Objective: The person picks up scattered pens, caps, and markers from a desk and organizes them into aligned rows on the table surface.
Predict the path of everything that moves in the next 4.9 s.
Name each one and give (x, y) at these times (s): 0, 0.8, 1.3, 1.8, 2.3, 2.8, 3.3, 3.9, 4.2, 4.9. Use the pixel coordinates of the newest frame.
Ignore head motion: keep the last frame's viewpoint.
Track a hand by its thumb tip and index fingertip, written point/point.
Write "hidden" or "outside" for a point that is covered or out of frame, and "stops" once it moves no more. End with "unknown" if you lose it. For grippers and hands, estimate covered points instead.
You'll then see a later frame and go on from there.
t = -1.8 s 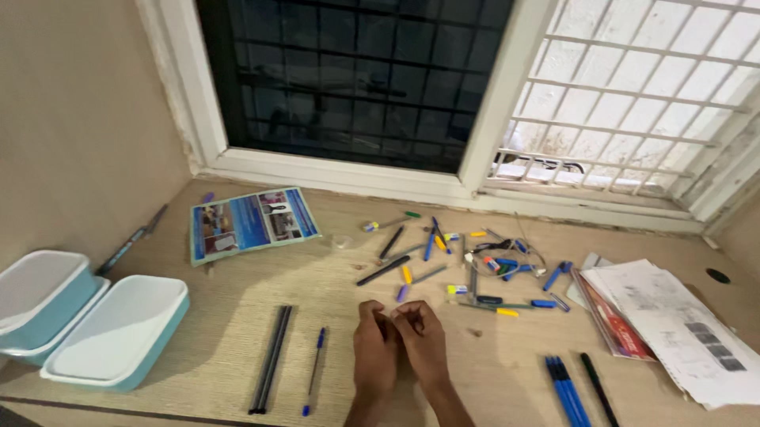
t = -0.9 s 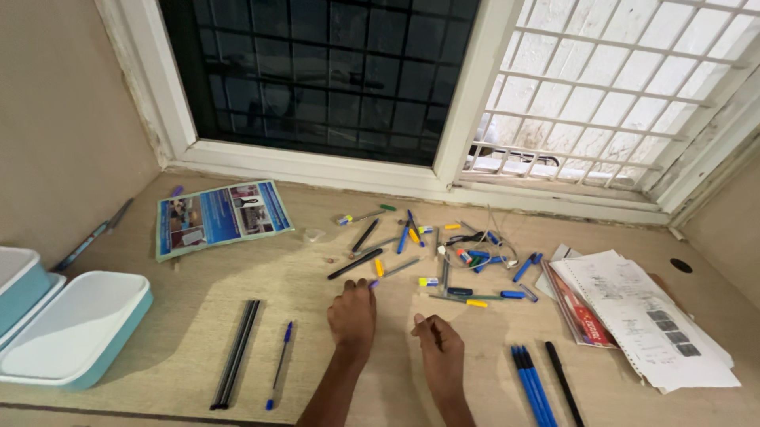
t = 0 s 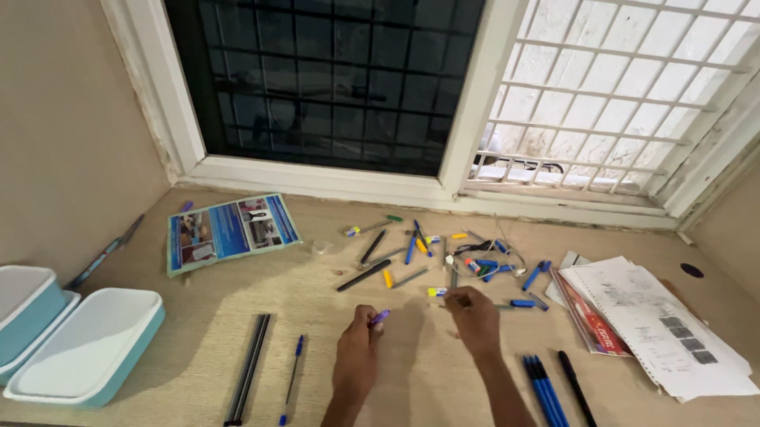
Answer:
uncapped blue-grey pen: (452, 276) (457, 276) (459, 276) (437, 300) (435, 310) (425, 319) stops
right hand: (449, 300)/(449, 298) (457, 293)/(456, 287) (462, 289)/(472, 278) (458, 322)/(456, 310) (450, 333)/(454, 324) (441, 337)/(443, 328) (436, 329)/(435, 321) (469, 317)/(471, 313) (472, 320)/(472, 317) (445, 271)/(444, 264)

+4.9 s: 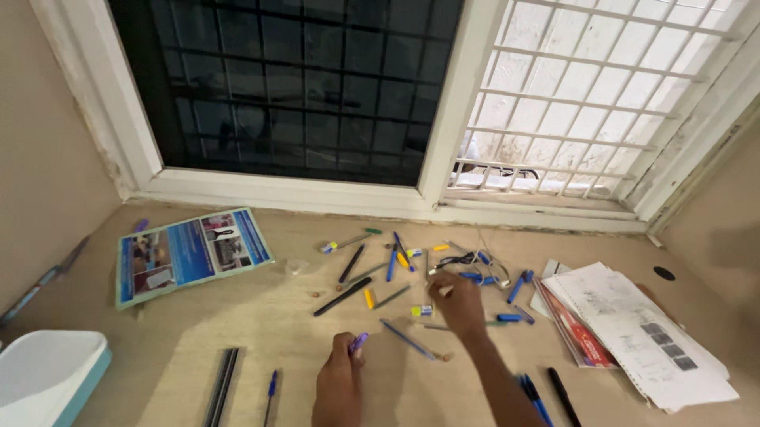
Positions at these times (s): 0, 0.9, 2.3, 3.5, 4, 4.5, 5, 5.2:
purple pen cap: (357, 342) (358, 346) (327, 361) (291, 357) (332, 351) stops
uncapped translucent purple pen: hidden hidden (385, 354) (324, 414) (327, 404) (325, 405) (325, 401) (324, 409)
left hand: (356, 356)/(352, 341) (354, 358)/(350, 348) (331, 359)/(327, 353) (292, 340)/(291, 340) (332, 327)/(329, 324) (334, 346)/(329, 334) (336, 342)/(328, 332) (336, 341)/(327, 327)
right hand: (431, 290)/(430, 282) (461, 235)/(455, 231) (387, 363)/(377, 357) outside/(328, 422) (316, 421)/(333, 411) stops

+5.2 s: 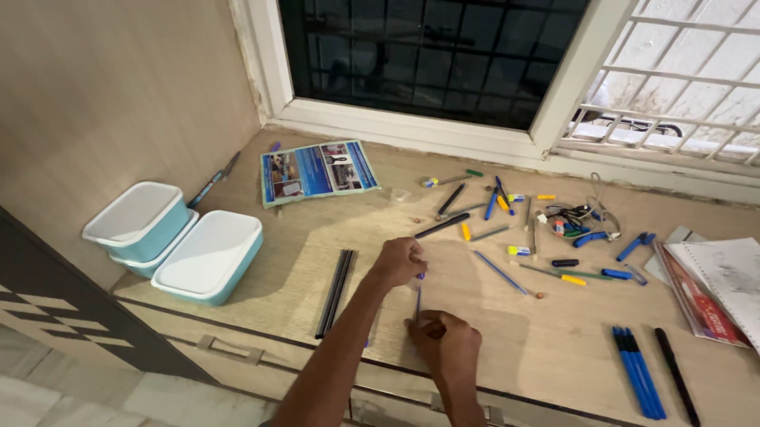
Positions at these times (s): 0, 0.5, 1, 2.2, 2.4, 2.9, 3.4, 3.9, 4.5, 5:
uncapped blue-grey pen: (501, 273) (501, 273) (501, 273) (497, 271) (493, 272) (457, 303) (444, 320) (441, 324) stops
left hand: (426, 266)/(419, 254) (425, 260)/(415, 247) (440, 242)/(426, 229) (400, 281)/(408, 280) (403, 283)/(406, 279) (394, 279)/(408, 280) (398, 281)/(410, 282) (405, 282)/(413, 285) stops
right hand: (409, 323)/(421, 316) (420, 312)/(427, 311) (497, 297)/(485, 308) (494, 280)/(497, 261) (497, 280)/(492, 275) (463, 304)/(462, 289) (444, 317)/(450, 304) (439, 320)/(441, 314) (435, 319)/(445, 308) (466, 297)/(470, 296)

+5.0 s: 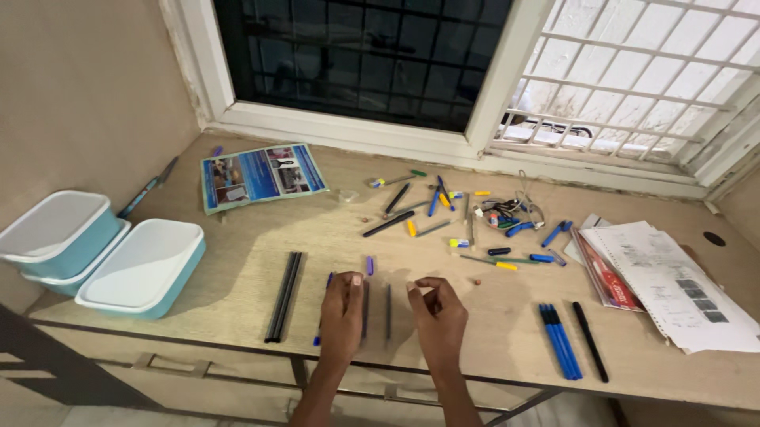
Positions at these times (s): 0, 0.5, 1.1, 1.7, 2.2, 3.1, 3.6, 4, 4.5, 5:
uncapped olive-yellow pen: (473, 229) (473, 229) (473, 229) (473, 229) (473, 229) (468, 223) (453, 213) (465, 255) (442, 295) (431, 306)
left hand: (356, 278)/(362, 280) (440, 283)/(432, 274) (469, 304)/(456, 285) (465, 286)/(461, 281) (460, 292)/(456, 283) (467, 291)/(460, 289) (467, 285)/(460, 281) (442, 274)/(447, 278) (432, 293)/(431, 289) (430, 316)/(420, 292)
right hand: (412, 287)/(416, 286) (479, 281)/(485, 312) (480, 286)/(484, 315) (473, 267)/(472, 290) (487, 241)/(490, 233) (470, 236)/(473, 238) (455, 224)/(458, 224) (469, 264)/(467, 272) (452, 303)/(449, 307) (437, 310)/(440, 310)

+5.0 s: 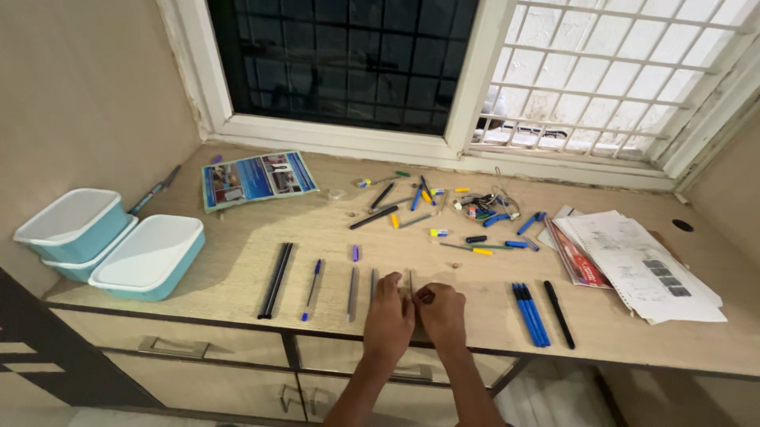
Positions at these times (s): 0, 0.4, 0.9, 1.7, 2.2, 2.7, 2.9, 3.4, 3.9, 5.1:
pen with yellow cap: (468, 248) (468, 248) (468, 248) (455, 244) (448, 232) (437, 269) (422, 280) (416, 288) stops
left hand: (407, 297)/(397, 275) (400, 299)/(397, 281) (417, 282)/(402, 297) (414, 285)/(403, 290) (414, 288)/(402, 289) (415, 290)/(404, 281) (414, 291)/(404, 286) (413, 286)/(404, 287) (411, 287)/(404, 287) (435, 217)/(428, 214)
right hand: (416, 294)/(419, 295) (415, 290)/(419, 288) (461, 257)/(463, 252) (449, 245)/(445, 241) (445, 227)/(444, 213) (442, 277)/(447, 273) (433, 296)/(438, 284) (426, 305)/(427, 296) (424, 305)/(423, 299) (432, 266)/(434, 279)

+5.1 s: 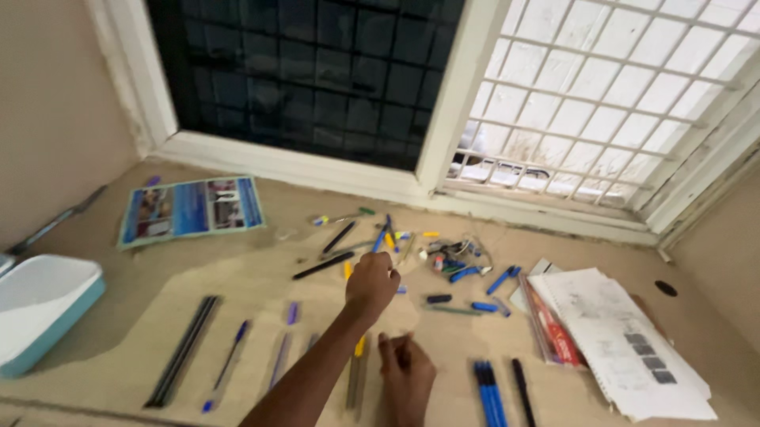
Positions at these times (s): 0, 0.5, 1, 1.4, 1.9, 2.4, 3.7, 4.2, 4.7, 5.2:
uncapped olive-yellow pen: (407, 248) (412, 246) (416, 244) (401, 294) (379, 357) (379, 368) (367, 373) stops
left hand: (395, 273)/(388, 268) (411, 252)/(410, 248) (410, 252)/(407, 250) (399, 295)/(393, 300) (379, 359)/(370, 359) (359, 367)/(354, 362) (345, 367)/(344, 346) (363, 314)/(355, 304) (348, 274)/(340, 260) (327, 249)/(331, 247)

